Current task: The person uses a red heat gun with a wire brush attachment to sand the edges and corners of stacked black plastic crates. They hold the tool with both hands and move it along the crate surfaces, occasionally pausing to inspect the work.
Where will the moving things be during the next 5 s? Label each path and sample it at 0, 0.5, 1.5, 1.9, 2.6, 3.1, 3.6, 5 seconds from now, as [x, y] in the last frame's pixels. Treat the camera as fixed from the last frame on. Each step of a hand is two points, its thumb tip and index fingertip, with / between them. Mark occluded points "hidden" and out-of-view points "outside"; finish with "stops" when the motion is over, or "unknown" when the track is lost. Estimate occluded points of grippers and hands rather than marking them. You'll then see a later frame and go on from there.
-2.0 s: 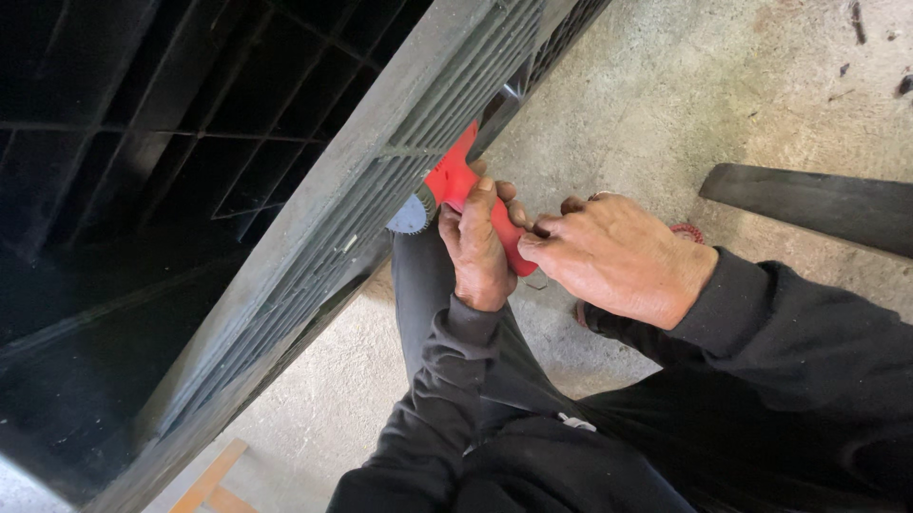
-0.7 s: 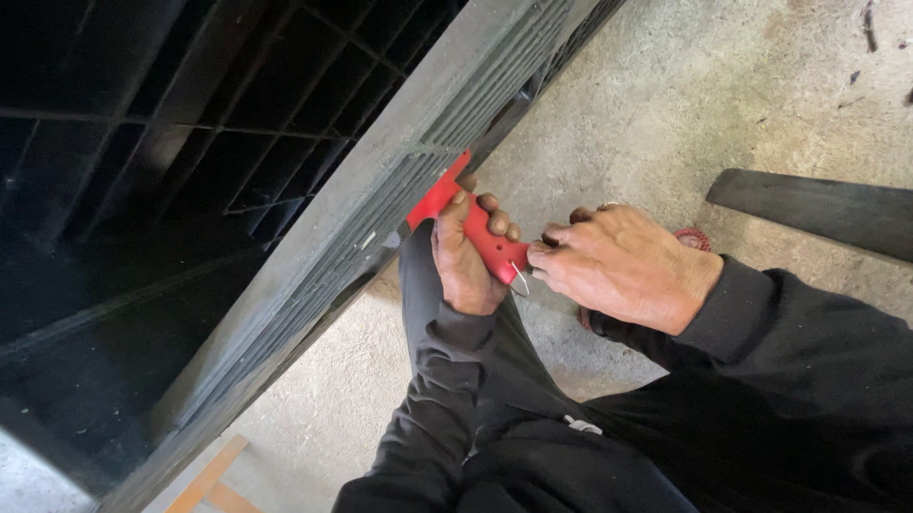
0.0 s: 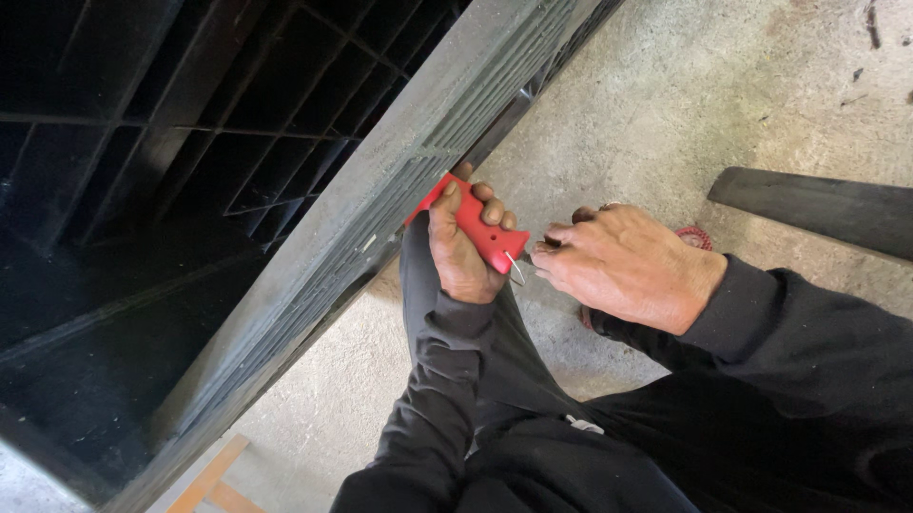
red heat gun with wire brush attachment: [469, 214] [467, 211] [471, 211] [469, 212] [470, 210] [469, 211] [468, 212] [483, 202]
left hand: [447, 187]/[465, 171] [452, 185]/[467, 169] [451, 186]/[468, 168] [451, 188]/[468, 169] [452, 188]/[469, 168] [450, 187]/[467, 168] [453, 189]/[467, 168] [473, 173]/[479, 158]
right hand: [548, 283]/[548, 258] [515, 288]/[500, 229] [523, 289]/[500, 237] [521, 289]/[497, 237] [521, 290]/[498, 238] [523, 288]/[499, 237] [522, 289]/[498, 239] [523, 283]/[516, 231]

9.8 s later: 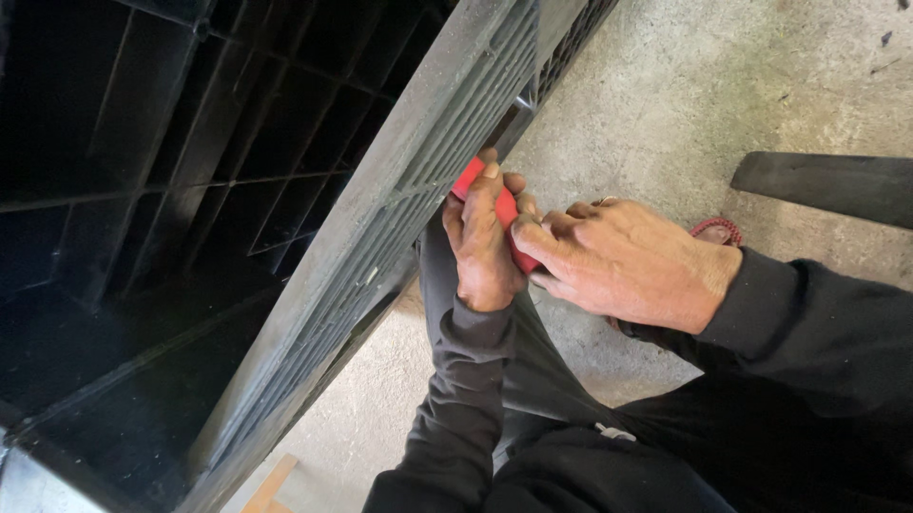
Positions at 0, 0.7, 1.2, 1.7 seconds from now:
right hand: [540, 279]/[531, 232] [551, 272]/[545, 230] stops

